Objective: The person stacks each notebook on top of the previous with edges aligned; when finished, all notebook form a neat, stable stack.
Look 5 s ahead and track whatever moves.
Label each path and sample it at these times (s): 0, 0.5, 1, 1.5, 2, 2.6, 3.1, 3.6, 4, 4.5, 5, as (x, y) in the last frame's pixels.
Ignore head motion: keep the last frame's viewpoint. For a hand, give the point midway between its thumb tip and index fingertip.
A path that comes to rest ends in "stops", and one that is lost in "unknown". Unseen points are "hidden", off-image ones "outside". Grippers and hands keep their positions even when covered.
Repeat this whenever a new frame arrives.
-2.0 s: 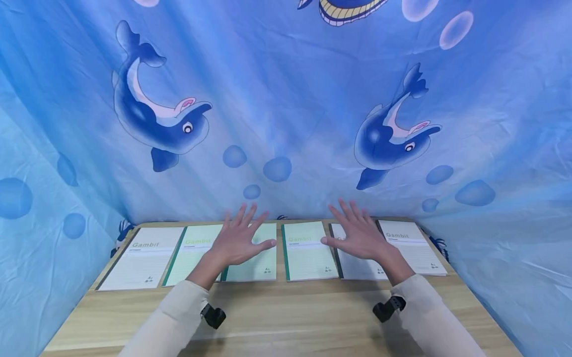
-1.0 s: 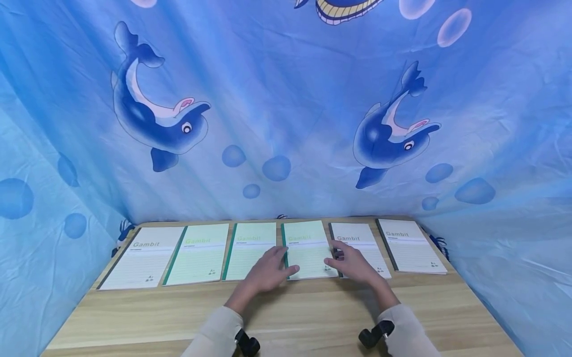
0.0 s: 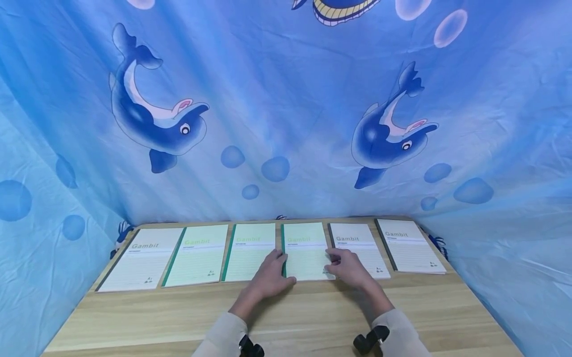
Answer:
light green notebook with green spine: (307, 251) (306, 253) (307, 255) (306, 259) (307, 263) (307, 269) (308, 269) (307, 270) (308, 270) (308, 270) (309, 265)
left hand: (286, 269) (286, 269) (285, 270) (286, 271) (287, 276) (287, 284) (283, 283) (278, 288) (278, 289) (278, 284) (279, 279)
right hand: (321, 262) (319, 268) (317, 271) (315, 274) (315, 280) (315, 287) (326, 286) (332, 289) stops

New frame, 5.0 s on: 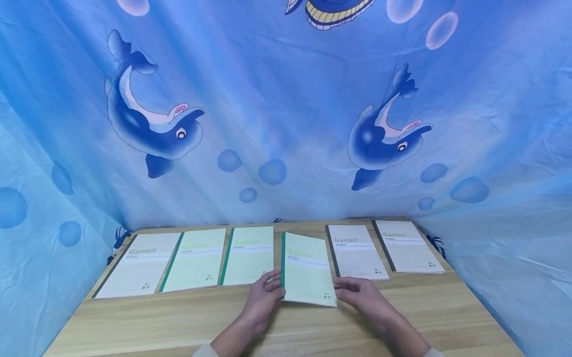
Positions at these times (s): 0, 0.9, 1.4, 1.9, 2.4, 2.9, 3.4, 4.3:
light green notebook with green spine: (307, 268) (284, 251) (256, 250) (249, 252) stops
left hand: (277, 282) (250, 269) (222, 267) (215, 269) (215, 268) (214, 270) stops
right hand: (330, 288) (305, 267) (275, 261) (266, 264) (265, 267) stops

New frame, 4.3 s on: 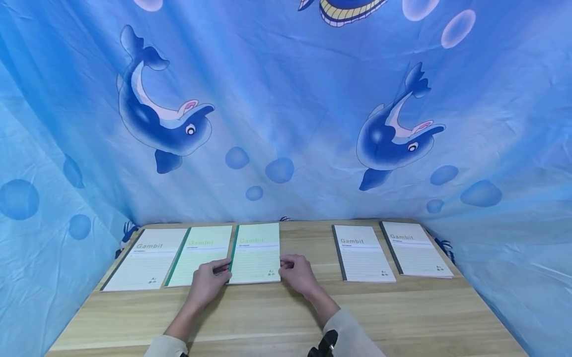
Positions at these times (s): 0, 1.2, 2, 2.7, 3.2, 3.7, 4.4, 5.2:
light green notebook with green spine: (200, 254) (200, 254) (200, 254) (201, 256) (200, 261) (200, 267) (197, 275) (196, 274)
left hand: (223, 269) (220, 263) (182, 269) (178, 280) (175, 281) (172, 281) (165, 285) (150, 292)
right hand: (274, 268) (274, 264) (215, 268) (205, 280) (204, 280) (202, 282) (200, 291) (217, 300)

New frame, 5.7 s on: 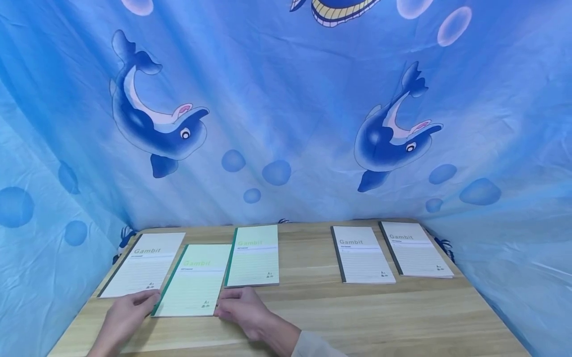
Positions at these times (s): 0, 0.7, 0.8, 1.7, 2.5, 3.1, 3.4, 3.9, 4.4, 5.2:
light green notebook with green spine: (193, 280) (189, 282) (189, 282) (180, 270) (216, 254) (249, 249) (253, 252) stops
left hand: (151, 295) (150, 303) (150, 302) (142, 291) (178, 274) (215, 266) (221, 266) stops
right hand: (211, 306) (211, 308) (211, 308) (204, 292) (238, 271) (267, 266) (272, 267) (271, 269) stops

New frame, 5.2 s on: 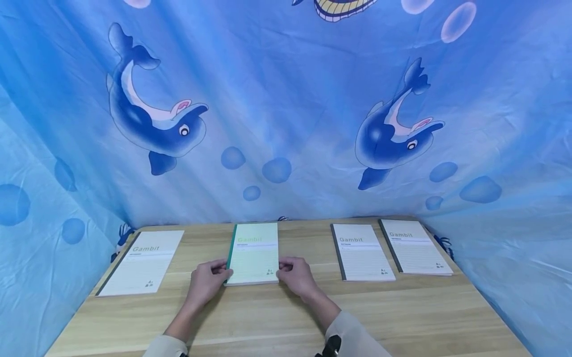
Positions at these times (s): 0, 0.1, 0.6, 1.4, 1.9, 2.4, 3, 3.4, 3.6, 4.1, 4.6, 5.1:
grey-white notebook with dark spine: (362, 252) (362, 252) (362, 252) (362, 252) (362, 252) (362, 252) (361, 252) (361, 251) (360, 251) (359, 250) (360, 245) (348, 242)
left hand: (222, 268) (222, 268) (222, 269) (222, 264) (289, 259) (329, 262) (337, 264) (333, 264) (333, 263) (335, 261) (332, 256) (319, 257)
right hand: (271, 271) (271, 271) (271, 271) (278, 272) (329, 261) (377, 260) (390, 269) (388, 270) (387, 270) (387, 269) (383, 267) (372, 260)

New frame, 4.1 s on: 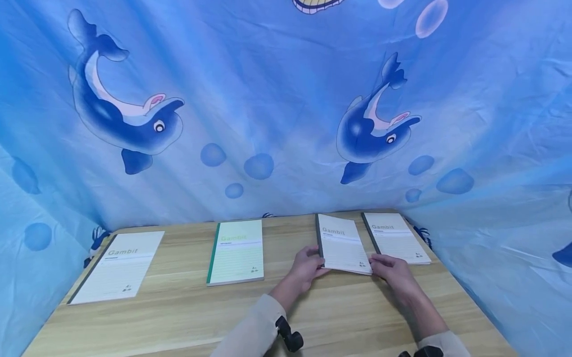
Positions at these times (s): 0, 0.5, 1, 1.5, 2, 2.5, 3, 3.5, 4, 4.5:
grey-white notebook with dark spine: (342, 244) (343, 240) (331, 237) (297, 233) (265, 238) (246, 243) (238, 247) stops
left hand: (319, 256) (316, 251) (303, 253) (266, 250) (234, 257) (212, 263) (204, 264) (203, 271) (204, 276) (203, 276)
right hand: (369, 262) (366, 260) (354, 253) (319, 250) (286, 252) (266, 256) (256, 260) (255, 266) (253, 272) (253, 273)

